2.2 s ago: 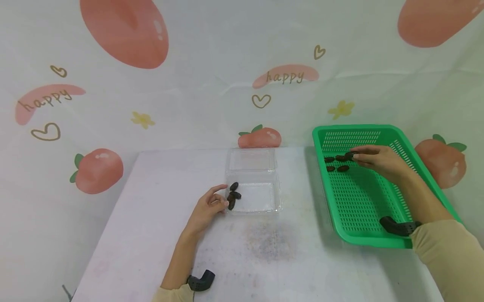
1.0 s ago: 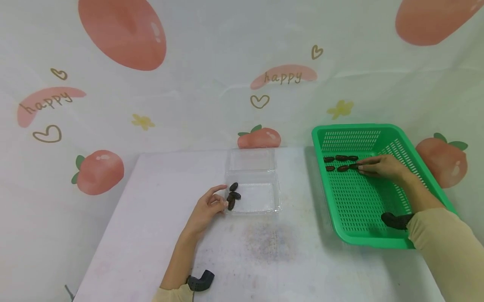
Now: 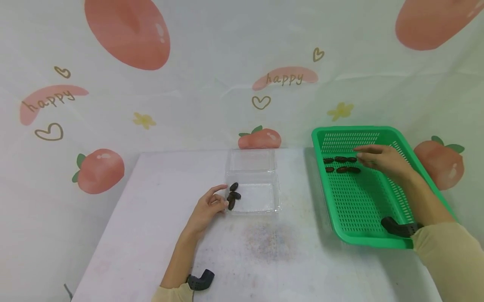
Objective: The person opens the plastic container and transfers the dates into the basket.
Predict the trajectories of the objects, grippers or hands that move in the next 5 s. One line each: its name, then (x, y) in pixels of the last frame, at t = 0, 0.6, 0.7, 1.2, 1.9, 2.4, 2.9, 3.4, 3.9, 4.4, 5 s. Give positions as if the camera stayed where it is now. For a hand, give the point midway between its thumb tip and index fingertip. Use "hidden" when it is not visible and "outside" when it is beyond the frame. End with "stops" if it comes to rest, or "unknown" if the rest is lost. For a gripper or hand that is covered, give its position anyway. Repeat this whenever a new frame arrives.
right hand: (356, 153) (332, 151) (327, 152) (300, 159) (261, 163) (244, 175) (241, 185) (236, 192) (233, 197) stops

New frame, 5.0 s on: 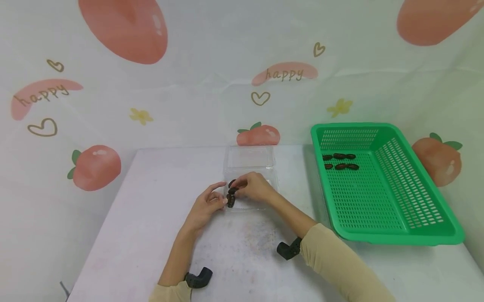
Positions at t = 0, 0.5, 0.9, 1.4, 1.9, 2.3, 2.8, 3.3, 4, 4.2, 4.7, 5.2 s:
dark brown date: (233, 191) (236, 183) (249, 175) (281, 164) (309, 161) (329, 163) (334, 168) (332, 175) stops
right hand: (231, 191) (237, 183) (250, 176) (283, 164) (312, 161) (332, 163) (338, 168) (335, 173) (335, 178) (337, 177) (339, 167) (332, 163)

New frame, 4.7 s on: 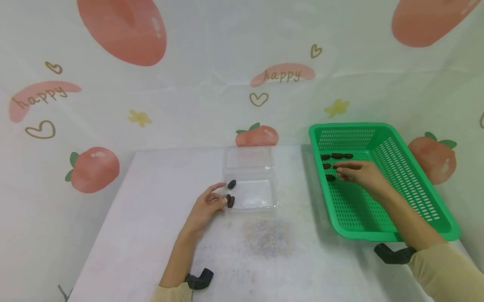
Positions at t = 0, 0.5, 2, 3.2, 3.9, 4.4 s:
right hand: (337, 167) (330, 163) (252, 183) (231, 198) (225, 201) (228, 192)

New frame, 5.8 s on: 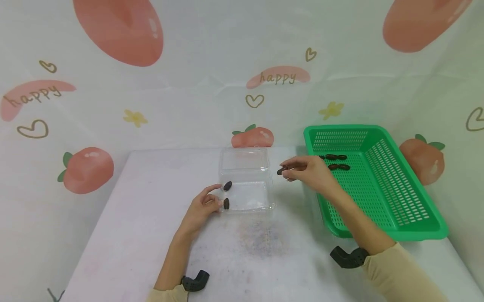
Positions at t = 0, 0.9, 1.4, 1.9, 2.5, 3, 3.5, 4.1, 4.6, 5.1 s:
dark brown date: (281, 171) (332, 163) (338, 171) (337, 176) stops
right hand: (281, 171) (335, 164) (341, 169) (341, 175) (341, 176) (343, 174) (341, 168) (318, 167) (280, 177) (251, 187)

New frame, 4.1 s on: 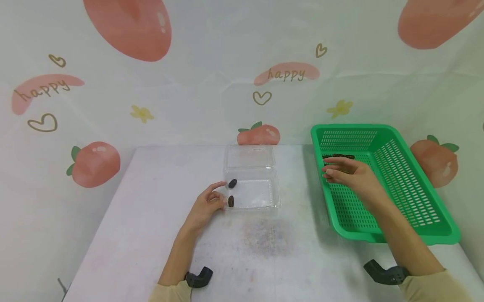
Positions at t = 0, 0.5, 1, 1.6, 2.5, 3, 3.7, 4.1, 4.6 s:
dark brown date: (231, 201) (231, 201) (231, 201) (231, 201) (230, 200) (230, 199) (238, 184) (250, 179) (276, 173)
right hand: (325, 167) (286, 175) (256, 185) (235, 192) (228, 202) (226, 202) (236, 186) (248, 180) (276, 174)

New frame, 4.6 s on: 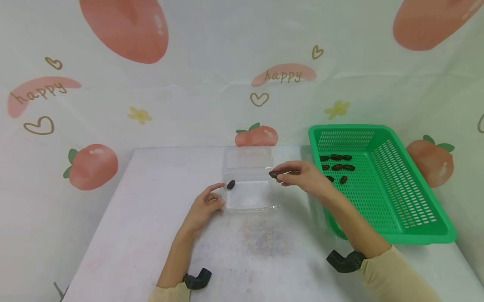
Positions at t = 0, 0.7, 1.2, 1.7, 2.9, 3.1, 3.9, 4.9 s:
dark brown date: (274, 174) (326, 164) (349, 167) (354, 173) (354, 179) stops
right hand: (274, 175) (329, 164) (353, 168) (357, 172) (359, 172) (360, 169) (322, 164) (249, 180)

